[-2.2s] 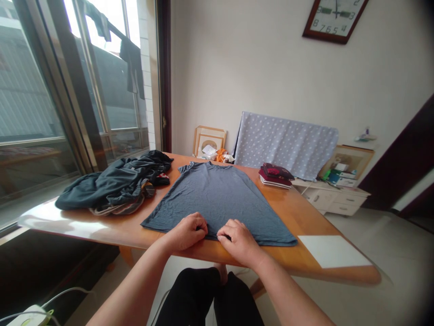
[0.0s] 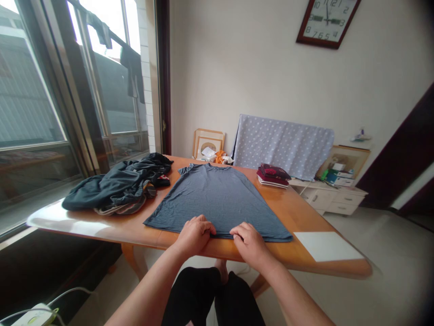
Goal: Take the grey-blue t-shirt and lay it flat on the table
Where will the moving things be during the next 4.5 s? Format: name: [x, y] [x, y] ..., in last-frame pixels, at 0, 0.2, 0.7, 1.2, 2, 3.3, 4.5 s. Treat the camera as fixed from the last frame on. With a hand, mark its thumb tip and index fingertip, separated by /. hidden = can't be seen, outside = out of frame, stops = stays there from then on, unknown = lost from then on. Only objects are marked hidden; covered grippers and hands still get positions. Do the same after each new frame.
right hand: [239, 236]/[231, 237] [242, 235]/[236, 235] [234, 232]/[233, 237] [234, 232]/[233, 237] [234, 235]/[233, 239] [233, 236]/[231, 241] [231, 244]/[226, 238]

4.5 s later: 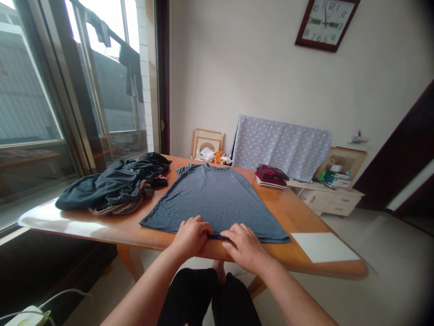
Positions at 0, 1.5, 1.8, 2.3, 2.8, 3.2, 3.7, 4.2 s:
left hand: [204, 232]/[212, 236] [216, 233]/[215, 233] stops
right hand: [228, 244]/[223, 239] [229, 249]/[222, 244] [233, 235]/[228, 238] [231, 237]/[227, 236] [222, 238]/[228, 238] [222, 240]/[227, 239] [233, 241]/[233, 241] [236, 243]/[235, 240]

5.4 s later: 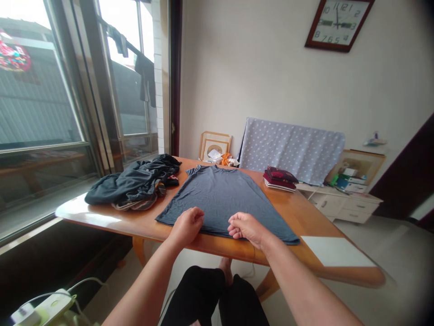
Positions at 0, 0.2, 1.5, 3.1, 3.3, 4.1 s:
grey-blue t-shirt: [223, 198] [223, 198] [224, 198] [225, 207] stops
left hand: [201, 220]/[203, 219] [196, 227]/[199, 224] [185, 214]/[185, 213] [162, 217]/[157, 214] [158, 213]/[151, 207] [174, 219]/[173, 216]
right hand: [233, 225]/[231, 224] [230, 231]/[229, 231] [274, 228]/[268, 224] [270, 248]/[268, 253] [264, 250]/[259, 246] [262, 246]/[260, 249]

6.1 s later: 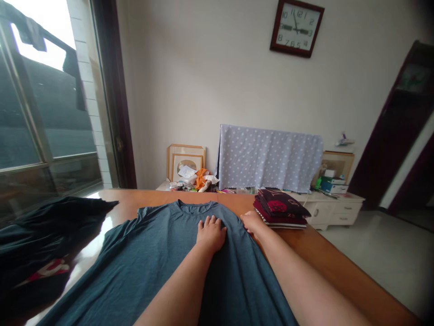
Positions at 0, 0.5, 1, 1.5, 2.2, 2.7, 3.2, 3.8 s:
grey-blue t-shirt: [184, 276] [183, 281] [183, 283] [184, 283] [183, 288] [183, 290] [182, 289] [181, 287]
right hand: [236, 218]/[240, 223] [225, 210]/[225, 214] [220, 221]/[223, 221] [241, 208]/[243, 202] unknown

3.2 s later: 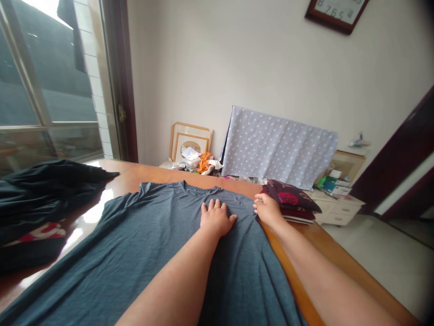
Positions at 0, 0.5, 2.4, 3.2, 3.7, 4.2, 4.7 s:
left hand: [237, 215]/[226, 207] [237, 215]/[226, 206] [237, 215]/[227, 206] [237, 214]/[227, 204] [236, 213]/[225, 211] [235, 213]/[224, 213] [237, 225]/[226, 214]
right hand: [254, 202]/[252, 198] [248, 208]/[244, 202] unknown

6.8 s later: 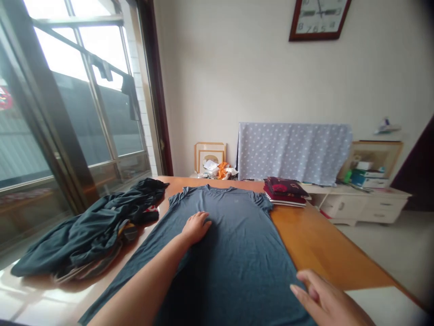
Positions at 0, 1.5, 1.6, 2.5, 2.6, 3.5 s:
grey-blue t-shirt: [214, 251] [209, 230] [209, 230] stops
left hand: [211, 223]/[210, 216] [171, 192]/[170, 191] [170, 191]/[168, 190] [180, 195]/[178, 194] [186, 196]/[184, 195] unknown

